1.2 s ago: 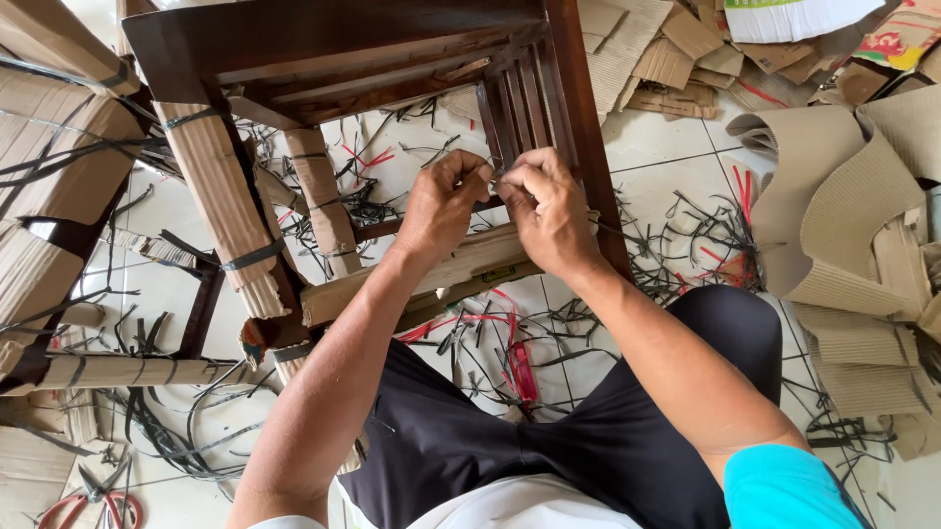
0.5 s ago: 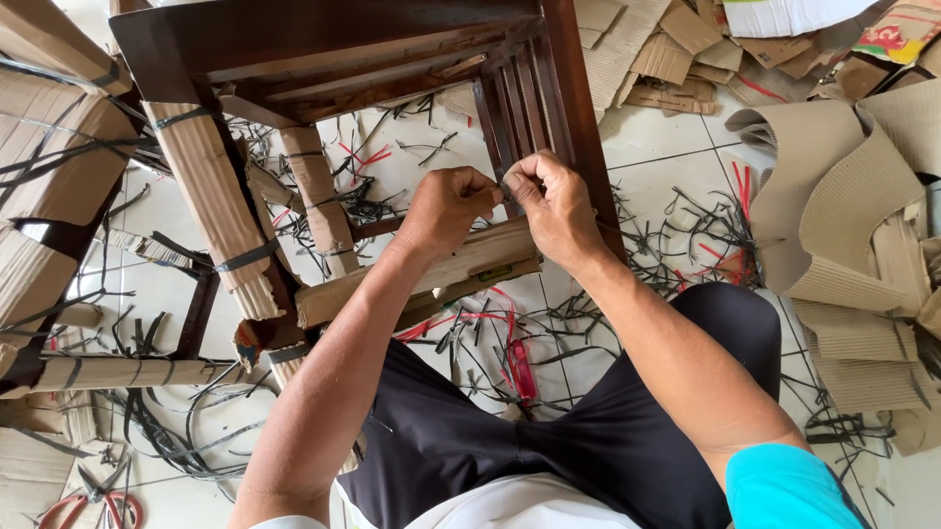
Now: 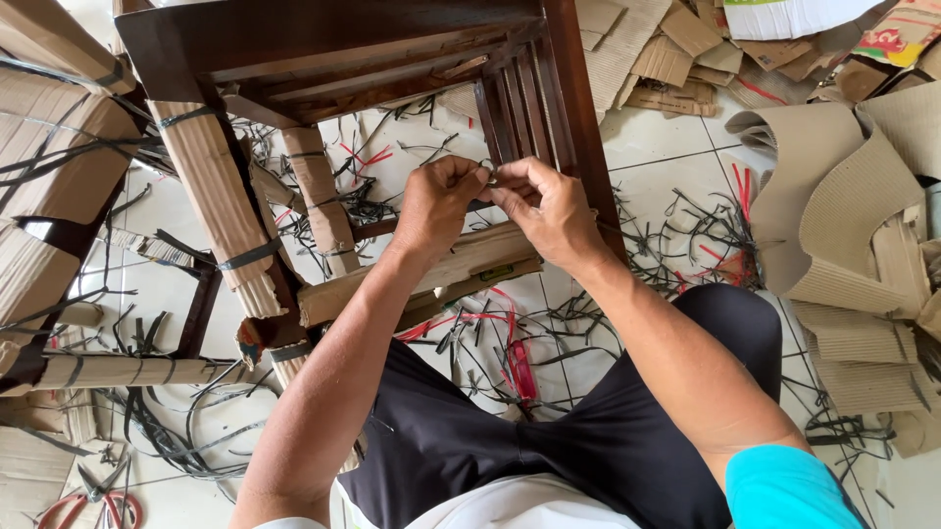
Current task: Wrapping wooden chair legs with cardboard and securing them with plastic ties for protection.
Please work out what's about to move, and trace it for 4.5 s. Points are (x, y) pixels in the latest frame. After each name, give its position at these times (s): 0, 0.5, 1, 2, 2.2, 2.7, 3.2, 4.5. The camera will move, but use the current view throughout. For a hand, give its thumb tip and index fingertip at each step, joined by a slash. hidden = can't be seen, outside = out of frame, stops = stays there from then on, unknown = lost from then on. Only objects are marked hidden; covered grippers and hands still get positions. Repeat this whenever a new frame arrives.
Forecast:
black plastic tie: (490, 175) (501, 184) (502, 188) (503, 185) (501, 182) (510, 181) (511, 176) (499, 186)
left hand: (486, 173)/(493, 180) (494, 191)/(495, 197) (490, 191)/(492, 195) (495, 192)/(501, 190) (496, 187)/(499, 187) (510, 185)/(516, 179) (509, 183)/(515, 177) (504, 187)/(510, 190)
right hand: (489, 192)/(494, 178) (502, 180)/(502, 190) (522, 164)/(522, 159) (510, 189)/(505, 182) (509, 186)/(502, 178) (520, 176)/(513, 170) (526, 179)/(509, 155) (500, 179)/(496, 186)

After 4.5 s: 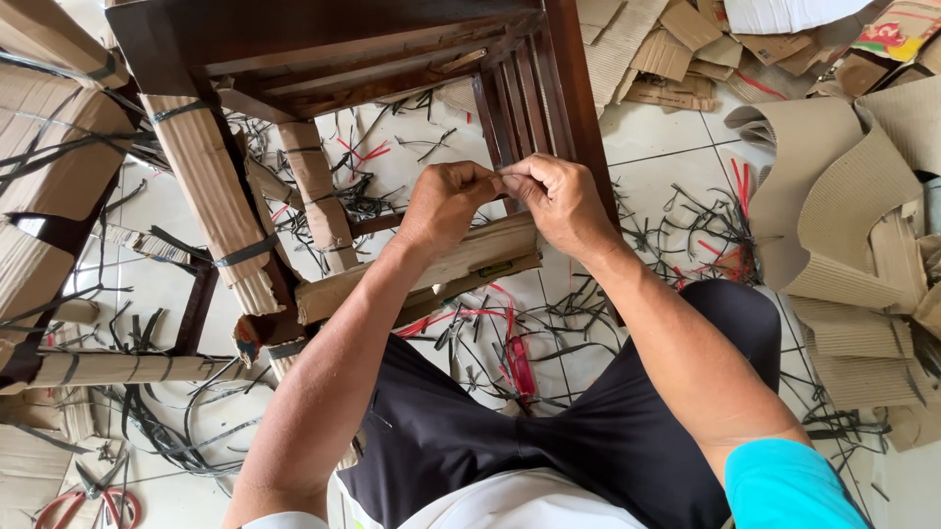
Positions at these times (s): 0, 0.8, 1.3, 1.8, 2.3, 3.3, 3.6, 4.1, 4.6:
black plastic tie: (498, 181) (517, 167) (503, 158) (505, 165) (500, 168) (526, 162) (526, 161) (515, 171) (514, 177)
left hand: (503, 182)/(509, 185) (486, 186)/(496, 188) (500, 172)/(494, 169) (489, 160)/(489, 156) (504, 165)/(504, 168) (494, 180)/(489, 190) (512, 190)/(509, 200) (512, 188)/(507, 201) (509, 192)/(506, 207)
right hand: (499, 174)/(495, 180) (556, 143)/(549, 151) (516, 164)/(512, 159) (518, 160)/(507, 172) (504, 186)/(498, 196) (553, 148)/(549, 142) (554, 144)/(542, 136) (533, 148)/(516, 191) (534, 154)/(513, 176)

